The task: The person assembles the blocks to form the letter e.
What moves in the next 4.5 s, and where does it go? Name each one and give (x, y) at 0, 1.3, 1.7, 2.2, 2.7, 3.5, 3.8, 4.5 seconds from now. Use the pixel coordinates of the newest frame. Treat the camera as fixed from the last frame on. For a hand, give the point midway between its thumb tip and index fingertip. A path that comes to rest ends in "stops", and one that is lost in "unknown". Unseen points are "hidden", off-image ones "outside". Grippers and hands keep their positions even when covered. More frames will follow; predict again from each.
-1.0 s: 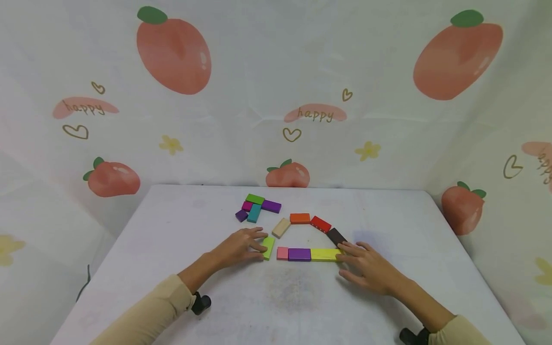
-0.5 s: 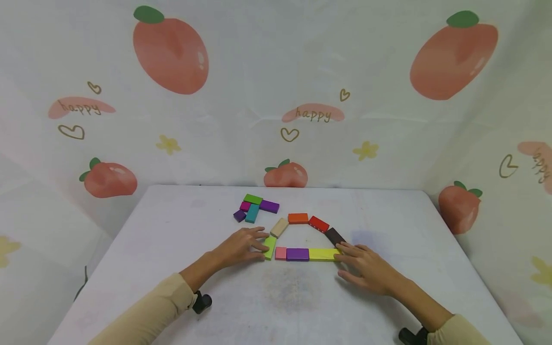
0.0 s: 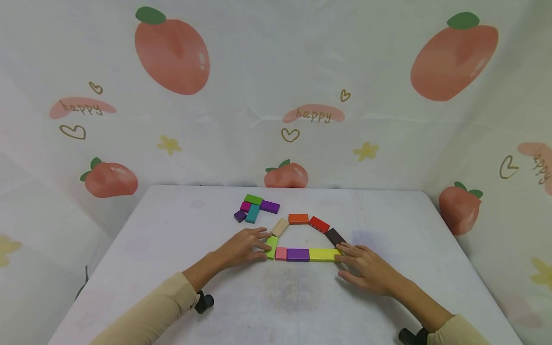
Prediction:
teal rectangular block: (253, 213) (253, 213) (254, 213) (253, 221) (251, 230) (248, 253) (252, 260) (261, 271)
left hand: (267, 256) (250, 220) (249, 217) (247, 226) (246, 236) (244, 259) (247, 268) (256, 279)

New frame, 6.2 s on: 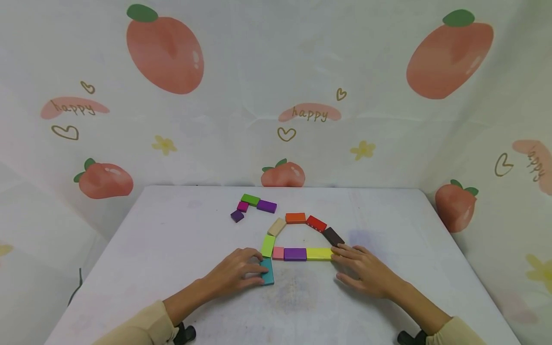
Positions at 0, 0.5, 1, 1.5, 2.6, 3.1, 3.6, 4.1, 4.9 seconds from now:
purple rectangular block: (267, 206) (267, 206) (267, 206) (267, 206) (268, 208) (268, 211) (264, 219) (268, 230) (283, 280)
left hand: (264, 280) (264, 280) (263, 258) (265, 210) (260, 206) (260, 209) (257, 214) (260, 227) (276, 277)

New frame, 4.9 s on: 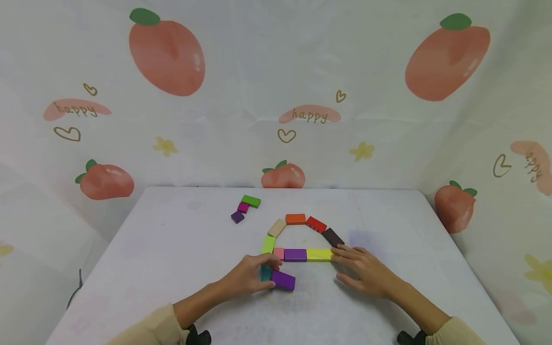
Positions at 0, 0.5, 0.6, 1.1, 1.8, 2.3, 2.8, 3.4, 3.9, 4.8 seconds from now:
purple rectangular block: (283, 281) (284, 293) (285, 294) (286, 303) (284, 299) stops
left hand: (276, 278) (276, 294) (277, 297) (277, 304) (273, 304) (271, 304) (272, 297) (260, 230) (251, 206) (252, 201)

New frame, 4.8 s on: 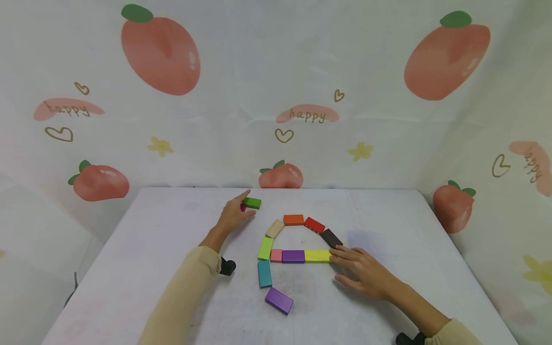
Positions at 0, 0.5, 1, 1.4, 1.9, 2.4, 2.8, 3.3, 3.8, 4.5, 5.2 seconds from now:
green rectangular block: (252, 203) (257, 204) (260, 205) (260, 208) (264, 215) (284, 246) (302, 273) (310, 299) (308, 311) stops
left hand: (249, 202) (251, 203) (251, 202) (250, 204) (255, 212) (274, 242) (292, 268) (302, 294) (302, 306) (300, 308) (293, 284)

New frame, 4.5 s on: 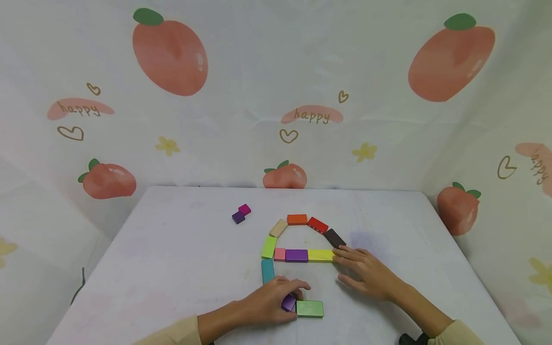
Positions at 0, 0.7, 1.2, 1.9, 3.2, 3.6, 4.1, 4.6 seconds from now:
small dark purple square block: (238, 218) (238, 218) (238, 218) (239, 217) (277, 240) (295, 254) (317, 279) (331, 299)
left hand: (303, 306) (297, 282) (251, 215) (231, 212) (273, 235) (292, 247) (314, 271) (330, 293)

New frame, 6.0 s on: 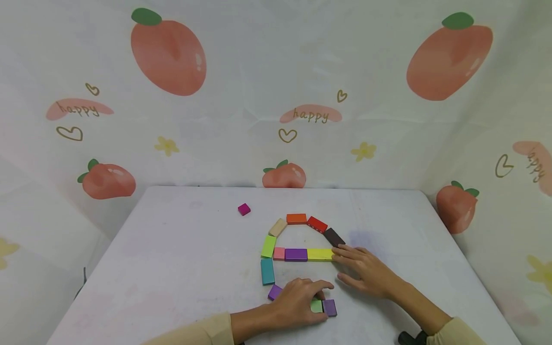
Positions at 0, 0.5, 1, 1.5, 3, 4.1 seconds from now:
small magenta square block: (244, 209) (244, 209) (244, 209) (244, 209) (263, 215) (325, 269)
left hand: (330, 305) (322, 282) (272, 209) (237, 201) (258, 210) (323, 263)

